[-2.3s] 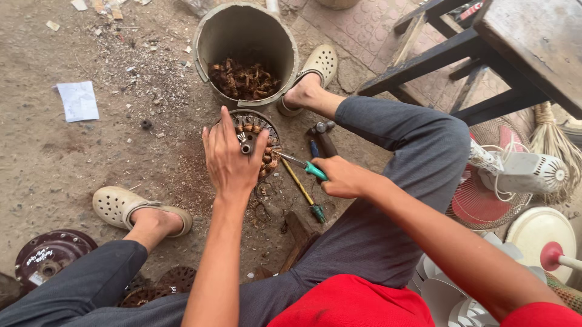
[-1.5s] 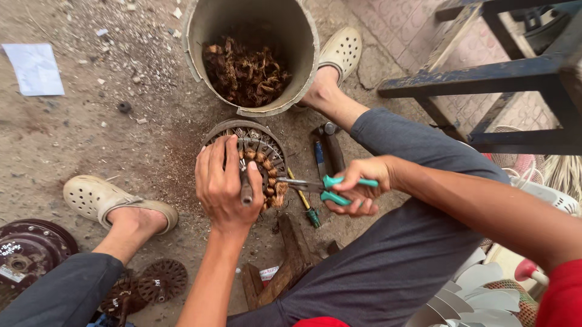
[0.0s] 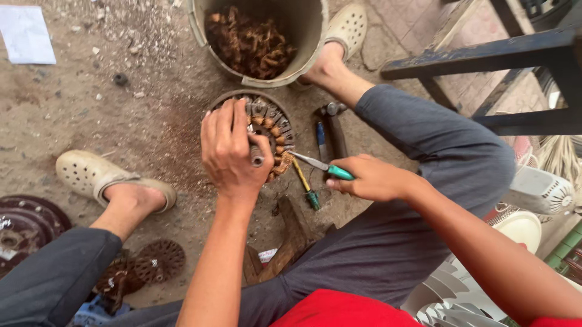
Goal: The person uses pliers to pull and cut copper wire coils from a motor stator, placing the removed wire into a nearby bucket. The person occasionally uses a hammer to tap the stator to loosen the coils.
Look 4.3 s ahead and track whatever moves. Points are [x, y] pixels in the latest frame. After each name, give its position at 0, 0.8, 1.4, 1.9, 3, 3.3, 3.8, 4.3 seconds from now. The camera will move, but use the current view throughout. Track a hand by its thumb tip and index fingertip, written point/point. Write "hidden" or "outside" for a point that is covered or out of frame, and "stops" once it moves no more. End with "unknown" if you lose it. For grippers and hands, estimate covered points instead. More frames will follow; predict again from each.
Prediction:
teal-handled needle-nose pliers: [327, 168] [309, 184] [330, 155] [315, 155] [319, 144] [316, 142] [311, 142] [301, 166]
motor stator with copper coils: [255, 142] [250, 131] [246, 144] [242, 148] [243, 143] [242, 138] [240, 130] [234, 121]
right hand: [327, 184]/[336, 185] [321, 188]/[287, 214] [334, 174]/[350, 129] [327, 173]/[325, 138] [313, 151]/[332, 142] [329, 154]/[332, 143] [328, 157]/[326, 148] [313, 182]/[312, 171]

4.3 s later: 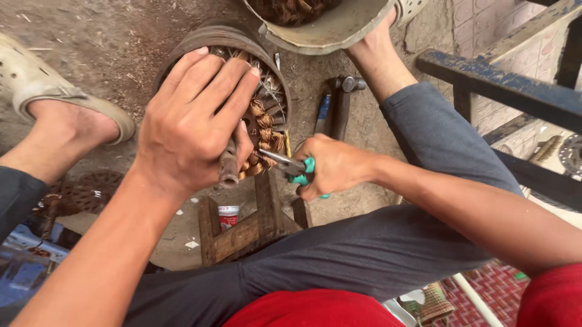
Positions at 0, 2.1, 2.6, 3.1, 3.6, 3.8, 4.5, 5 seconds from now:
teal-handled needle-nose pliers: [300, 169] [311, 174] [304, 176] [297, 187] [289, 199] [288, 209] [286, 194] [219, 186]
motor stator with copper coils: [238, 118] [222, 162] [223, 156] [187, 203] [187, 203] [187, 203] [207, 142] [203, 153]
left hand: [246, 124]/[254, 66] [245, 114]/[250, 93] [252, 114]/[254, 85] [236, 164]/[165, 131] [283, 213]/[299, 203] [300, 216]/[311, 213] [311, 218]/[298, 215] [205, 206]/[200, 195]
right hand: [307, 194]/[310, 180] [297, 206]/[310, 201] [307, 191]/[310, 162] [290, 204]/[313, 161] [282, 210]/[300, 183] [294, 216]/[293, 193] [175, 127]/[174, 119] [184, 100]/[182, 88]

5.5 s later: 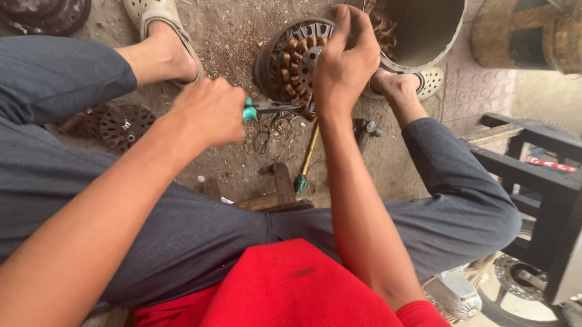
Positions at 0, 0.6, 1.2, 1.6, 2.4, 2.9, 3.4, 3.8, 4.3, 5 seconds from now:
teal-handled needle-nose pliers: [255, 109] [270, 146] [282, 133] [268, 147] [334, 180] [359, 176] [326, 195] [344, 197] [363, 177] [384, 167]
motor stator with copper coils: [307, 67] [310, 69] [308, 53] [303, 54] [327, 71] [307, 71] [326, 54] [342, 67] [340, 74] [319, 78]
clump of copper wire: hidden hidden [322, 67] [322, 67] [322, 67] [298, 98] [314, 50] [289, 64] [262, 66] [259, 82]
left hand: [232, 124]/[224, 118] [278, 153]/[280, 176] [282, 127]/[302, 151] [276, 157]/[273, 174] [325, 162]/[318, 136] [340, 35]/[316, 50] outside outside outside outside/[267, 19]
right hand: [342, 12]/[333, 10] [337, 16]/[326, 14] [330, 4]/outside [320, 2]/[308, 1] [308, 211]/[315, 170] [324, 200]/[334, 166] [309, 234]/[320, 176] [332, 223]/[397, 166] [372, 199]/[434, 140] [411, 175]/[416, 172]

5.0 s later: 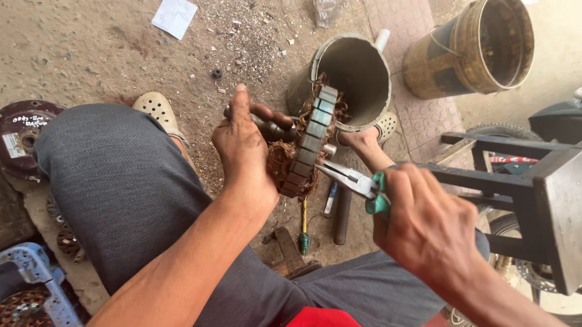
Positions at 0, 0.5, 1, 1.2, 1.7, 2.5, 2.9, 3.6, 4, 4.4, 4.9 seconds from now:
teal-handled needle-nose pliers: [371, 189] [338, 207] [330, 231] [326, 216] [349, 224] [330, 174] [407, 146] [371, 140] [375, 149] [356, 173] [343, 221]
motor stator with copper coils: [307, 142] [290, 130] [295, 114] [303, 113] [333, 121] [281, 137] [320, 123] [317, 113] [310, 105] [290, 124] [299, 131]
clump of copper wire: [280, 159] [292, 154] [307, 152] [322, 150] [379, 145] [325, 163] [428, 102] [358, 115] hidden hidden hidden
left hand: [240, 89]/[265, 115] [229, 76]/[261, 111] [275, 65]/[287, 110] [305, 76]/[303, 110] [336, 96]/[328, 129] [340, 90]/[311, 109] [336, 68]/[313, 116] [313, 57]/[295, 111] [307, 51]/[294, 109] [287, 41]/[284, 104] [291, 47]/[289, 105]
right hand: [391, 189]/[394, 186] [324, 231]/[321, 211] [340, 259]/[292, 234] [343, 241]/[290, 234] [377, 274]/[320, 238] [355, 182]/[351, 167] [396, 164]/[401, 137] [371, 147]/[387, 124] [380, 160]/[388, 144] [368, 209]/[342, 178] [357, 241]/[326, 224]

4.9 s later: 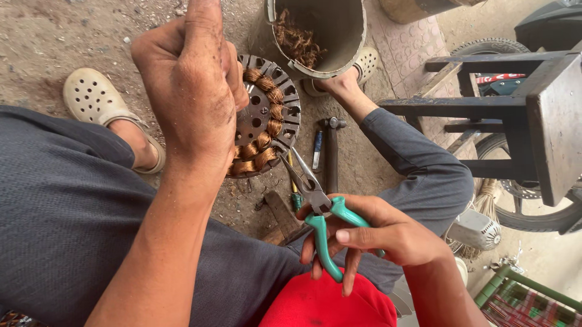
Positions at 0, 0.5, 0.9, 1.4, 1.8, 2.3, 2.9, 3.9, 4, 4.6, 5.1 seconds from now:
teal-handled needle-nose pliers: [322, 209] [328, 206] [337, 201] [338, 210] [330, 210] [323, 212] [316, 207] [310, 205] [309, 205] [330, 196] [319, 201]
motor stator with copper coils: [246, 116] [237, 119] [240, 122] [234, 136] [231, 133] [236, 127] [253, 107] [245, 89] [243, 90] [210, 106] [214, 104]
left hand: outside/[223, 84] [206, 4]/[231, 88] [222, 5]/[236, 93] [229, 14]/[241, 91] [237, 19]/[248, 97] [245, 12]/[257, 92] [216, 10]/[237, 87] [190, 0]/[217, 92] outside/[220, 93] outside/[248, 90] [236, 16]/[256, 98]
right hand: [339, 233]/[304, 213] [348, 241]/[314, 213] [363, 237]/[307, 190] [335, 251]/[323, 190] [345, 252]/[317, 199] [354, 252]/[304, 219] [325, 245]/[294, 208] [318, 220]/[284, 224] [319, 224]/[287, 219] [324, 219]/[321, 205] [320, 219]/[311, 194]

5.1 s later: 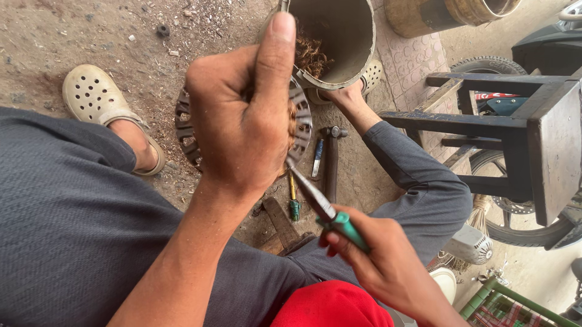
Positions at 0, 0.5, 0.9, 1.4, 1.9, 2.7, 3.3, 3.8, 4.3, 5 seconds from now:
teal-handled needle-nose pliers: [331, 217] [330, 213] [333, 210] [341, 212] [344, 209] [337, 213] [362, 209] [372, 199] [368, 214] [406, 192]
motor stator with copper coils: [244, 120] [254, 109] [247, 106] [240, 109] [246, 111] [237, 115] [252, 122] [253, 119] [232, 131] [244, 110]
left hand: [278, 31]/[286, 115] [274, 25]/[281, 112] [274, 18]/[281, 112] [279, 18]/[291, 110] [297, 32]/[299, 116] [331, 58]/[334, 113] [372, 107]/[324, 155] [375, 111]/[325, 157] [330, 65]/[322, 125] [273, 40]/[270, 101]
right hand: [331, 237]/[323, 209] [330, 231]/[322, 202] [335, 229]/[330, 195] [340, 232]/[336, 195] [346, 228]/[340, 192] [340, 241]/[320, 199] [380, 231]/[343, 190] [417, 215]/[364, 173] [376, 258]/[360, 206] [373, 196]/[418, 148]

